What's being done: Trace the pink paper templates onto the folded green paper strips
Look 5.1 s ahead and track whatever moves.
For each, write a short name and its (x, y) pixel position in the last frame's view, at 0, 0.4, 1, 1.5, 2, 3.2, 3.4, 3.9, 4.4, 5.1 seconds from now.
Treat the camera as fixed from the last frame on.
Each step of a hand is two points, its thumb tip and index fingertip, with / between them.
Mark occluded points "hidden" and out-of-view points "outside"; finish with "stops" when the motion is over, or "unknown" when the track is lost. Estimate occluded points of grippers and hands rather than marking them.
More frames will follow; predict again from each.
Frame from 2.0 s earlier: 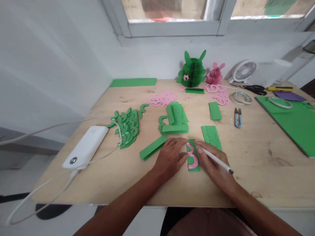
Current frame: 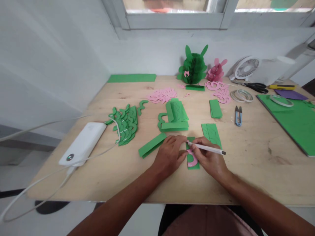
white pen: (207, 148) (208, 149) (210, 151) (211, 152) (211, 154) (219, 157) (220, 160) (213, 174) stops
right hand: (192, 146)/(192, 147) (194, 147)/(193, 148) (195, 148)/(194, 149) (196, 149)/(195, 151) (196, 150)/(195, 152) (201, 151)/(199, 153) (201, 155)/(200, 157) (199, 162)/(191, 154) stops

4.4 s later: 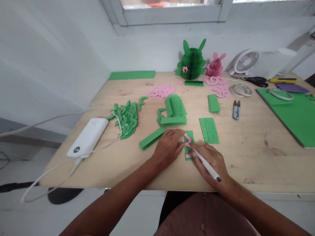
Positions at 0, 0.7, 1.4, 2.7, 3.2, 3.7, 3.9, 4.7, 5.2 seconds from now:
white pen: (207, 165) (208, 165) (214, 151) (208, 151) (208, 152) (209, 153) (209, 153) (207, 154) (210, 151)

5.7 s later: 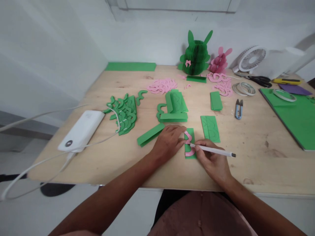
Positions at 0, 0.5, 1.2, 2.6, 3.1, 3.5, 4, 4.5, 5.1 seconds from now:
white pen: (213, 150) (211, 150) (212, 152) (214, 153) (215, 154) (215, 155) (215, 157) (214, 174) (206, 182)
right hand: (197, 147)/(194, 147) (195, 147)/(192, 147) (196, 149)/(193, 148) (198, 149)/(196, 151) (198, 150)/(196, 151) (199, 151)/(196, 152) (199, 151)/(197, 153) (197, 158)/(190, 151) (196, 162)/(188, 155)

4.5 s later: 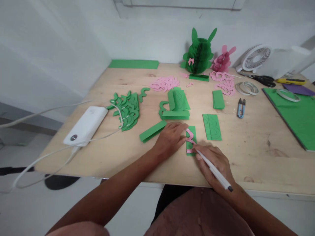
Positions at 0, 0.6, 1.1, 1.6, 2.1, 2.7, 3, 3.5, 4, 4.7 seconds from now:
white pen: (215, 170) (207, 179) (206, 178) (207, 179) stops
left hand: (188, 137)/(188, 129) (183, 135)/(188, 130) (181, 136)/(187, 132) (189, 168)/(195, 164) (188, 166)/(193, 162) stops

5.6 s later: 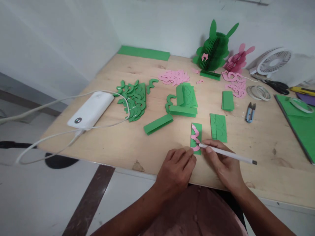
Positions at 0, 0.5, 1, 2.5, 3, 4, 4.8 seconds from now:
white pen: (227, 153) (220, 148) (218, 149) (223, 148) stops
right hand: (207, 148)/(203, 145) (201, 145)/(199, 147) (200, 145)/(198, 147) (205, 145)/(203, 149) stops

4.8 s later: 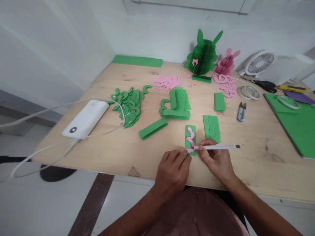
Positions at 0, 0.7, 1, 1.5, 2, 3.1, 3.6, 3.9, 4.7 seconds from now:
white pen: (217, 147) (216, 147) (217, 147) (217, 147) (217, 147) (217, 148) (218, 157) (209, 160) (202, 160)
left hand: (188, 163)/(191, 159) (188, 165)/(191, 158) (188, 165)/(192, 158) (188, 165)/(191, 158) (187, 165)/(191, 157) (193, 163)/(194, 153) (193, 163)/(194, 153) (193, 163)/(194, 153) (186, 156)/(190, 151)
right hand: (200, 145)/(199, 149) (200, 145)/(199, 149) (200, 146)/(198, 149) (199, 146)/(199, 149) (200, 146)/(198, 149) (200, 145)/(199, 149) (202, 144)/(197, 139) (198, 147)/(192, 141) (197, 148)/(192, 143)

